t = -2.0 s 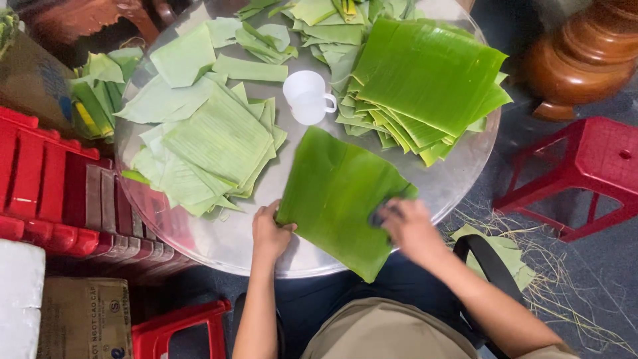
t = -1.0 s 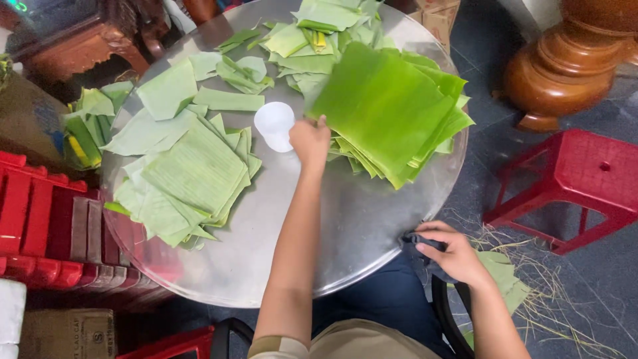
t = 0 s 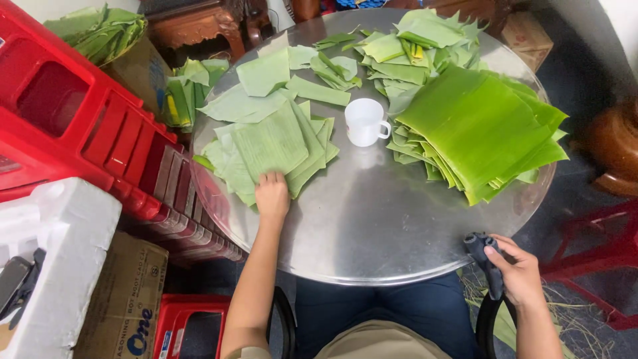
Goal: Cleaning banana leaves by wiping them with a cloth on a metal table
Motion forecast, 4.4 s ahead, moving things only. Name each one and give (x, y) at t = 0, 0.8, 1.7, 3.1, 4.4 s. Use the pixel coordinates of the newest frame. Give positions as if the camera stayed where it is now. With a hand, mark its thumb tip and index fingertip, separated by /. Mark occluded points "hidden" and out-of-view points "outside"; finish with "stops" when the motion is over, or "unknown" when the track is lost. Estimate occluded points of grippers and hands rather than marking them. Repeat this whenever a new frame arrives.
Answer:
dark cloth: (484, 257) (483, 259) (482, 258) (405, 206) (338, 232)
small banana leaf piece: (269, 145) (269, 133) (292, 152) (360, 211) (375, 207)
left hand: (279, 186)/(279, 181) (266, 166)/(266, 158) (288, 185)/(290, 184) (329, 257)/(337, 252) (314, 250)/(313, 241)
right hand: (488, 249)/(488, 239) (482, 251)/(482, 242) (484, 250)/(484, 242) (411, 201)/(415, 189) (330, 243)/(324, 233)

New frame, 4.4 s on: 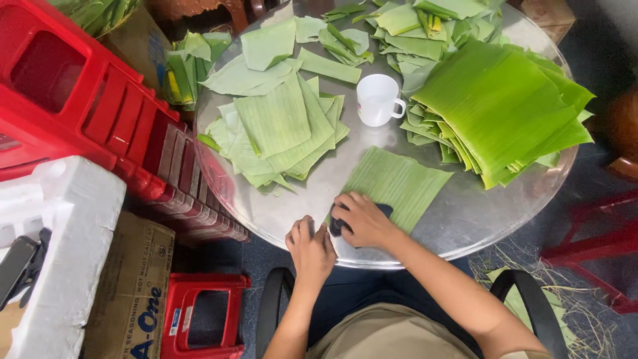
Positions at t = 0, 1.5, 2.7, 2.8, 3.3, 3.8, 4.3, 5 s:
dark cloth: (351, 217) (343, 210) (389, 215) (350, 199) (390, 164) (343, 191) (343, 216) (361, 219)
small banana leaf piece: (392, 192) (390, 195) (386, 201) (387, 203) stops
left hand: (326, 235)/(325, 226) (332, 241)/(331, 235) (373, 253)/(328, 219) (369, 255)/(327, 218) (366, 259)/(324, 216) stops
right hand: (342, 228)/(336, 218) (328, 227)/(324, 220) (388, 210)/(373, 207) (355, 202)/(345, 192) (389, 172)/(389, 169) (348, 200)/(346, 191) (341, 226)/(334, 216) (364, 229)/(356, 221)

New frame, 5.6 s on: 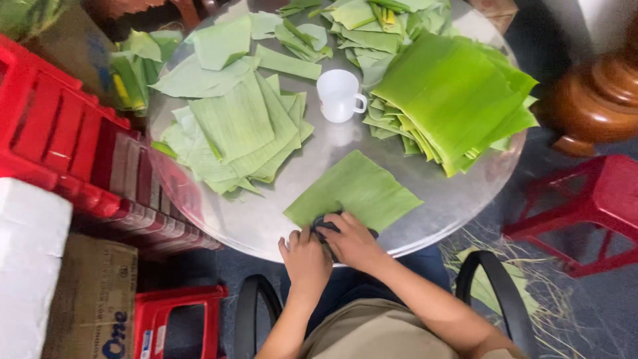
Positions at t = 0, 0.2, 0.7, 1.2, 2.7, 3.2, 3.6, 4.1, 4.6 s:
dark cloth: (331, 225) (353, 203) (428, 192) (472, 212) (319, 219) (335, 220) (412, 286) (428, 277) (432, 272)
small banana leaf piece: (353, 201) (352, 204) (359, 203) (386, 218) (338, 184) (338, 184) (344, 191) (462, 77) (472, 95)
left hand: (321, 249)/(318, 239) (335, 255)/(313, 238) (374, 274)/(357, 261) (322, 234)/(336, 231) (288, 228)/(294, 221) (291, 214)/(292, 208) (297, 210)/(305, 205) (400, 83)/(401, 76) (340, 100)/(330, 94)
right hand: (325, 236)/(319, 228) (358, 212)/(348, 203) (438, 187)/(435, 184) (485, 201)/(481, 194) (322, 240)/(308, 232) (339, 245)/(325, 235) (407, 271)/(403, 279) (428, 263)/(418, 270) (433, 256)/(424, 264)

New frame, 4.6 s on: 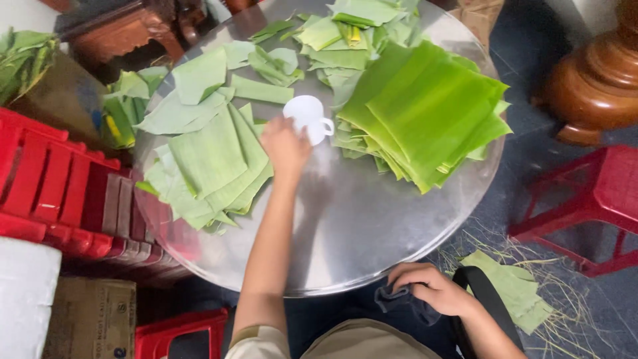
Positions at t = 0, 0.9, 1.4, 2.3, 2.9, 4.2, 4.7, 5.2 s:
dark cloth: (404, 301) (399, 272) (277, 260) (295, 248) (319, 237) (275, 251) (272, 251) (277, 250)
ribbed banana leaf piece: (207, 154) (304, 238) (271, 259) (271, 259) (271, 259) (299, 234) (296, 232) (295, 230)
left hand: (304, 127)/(295, 122) (315, 298)/(327, 289) (261, 274)/(255, 246) (294, 302)/(300, 301) (330, 306)/(314, 269) (248, 281)/(248, 267) (250, 283)/(249, 271) (251, 286)/(252, 277)
right hand: (403, 284)/(395, 293) (406, 259)/(390, 258) (278, 259)/(278, 248) (294, 245)/(295, 239) (318, 231)/(321, 221) (267, 261)/(257, 260) (269, 263)/(256, 263) (272, 262)/(265, 264)

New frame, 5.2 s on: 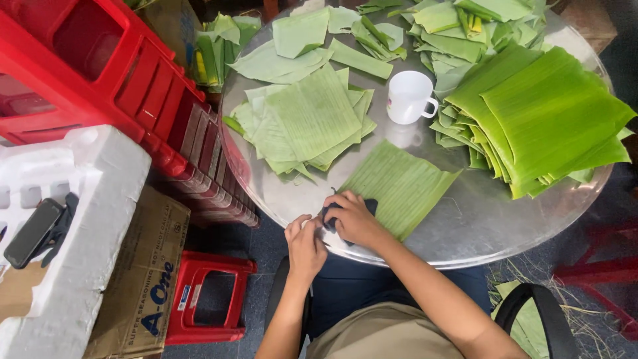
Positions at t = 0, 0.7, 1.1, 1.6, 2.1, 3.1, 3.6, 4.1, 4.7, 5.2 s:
dark cloth: (344, 213) (343, 214) (358, 220) (359, 218) (365, 218) (364, 199) (383, 162) (344, 197) (344, 198) (375, 167)
left hand: (316, 238)/(321, 230) (316, 239)/(316, 209) (323, 242)/(326, 215) (330, 238)/(331, 222) (333, 225)/(328, 208) (367, 237)/(326, 203) stops
right hand: (336, 223)/(329, 222) (333, 218)/(326, 210) (353, 230)/(343, 221) (348, 228)/(342, 223) (357, 226)/(349, 218) (366, 197)/(358, 187) (374, 168)/(364, 161) (337, 209)/(323, 200) (334, 208)/(327, 200) (362, 170)/(358, 163)

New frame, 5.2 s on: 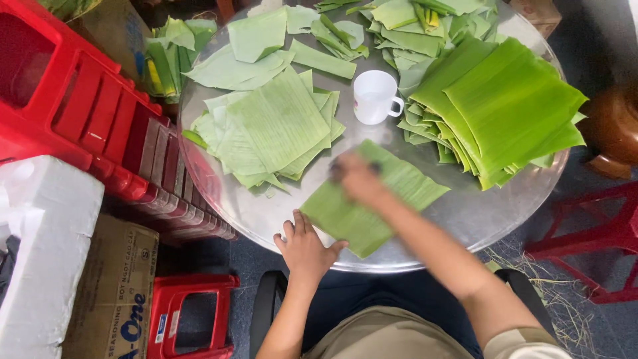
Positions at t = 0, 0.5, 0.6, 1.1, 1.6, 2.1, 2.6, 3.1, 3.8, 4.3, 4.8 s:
dark cloth: (349, 171) (394, 151) (358, 172) (410, 163) (421, 185) (358, 229) (397, 169) (396, 149) (442, 175) (479, 223) (524, 236)
ribbed banana leaf piece: (373, 198) (372, 198) (372, 199) (373, 198) (369, 200) (372, 199) (371, 201) (370, 200) (371, 199) (384, 203) (417, 211)
left hand: (347, 245)/(301, 214) (347, 245)/(301, 214) (345, 245)/(301, 214) (346, 248)/(302, 215) (344, 249)/(305, 219) (361, 264)/(337, 235) (372, 270)/(336, 243) (372, 268)/(337, 238) (370, 268)/(341, 236) (362, 270)/(365, 257) (345, 207)/(350, 200)
right hand: (336, 174)/(331, 167) (375, 153)/(372, 150) (354, 180)/(345, 169) (397, 169)/(392, 165) (411, 195)/(405, 182) (349, 259)/(342, 232) (385, 178)/(382, 172) (384, 155)/(383, 144) (430, 187)/(425, 171) (481, 236)/(464, 222) (528, 225)/(530, 220)

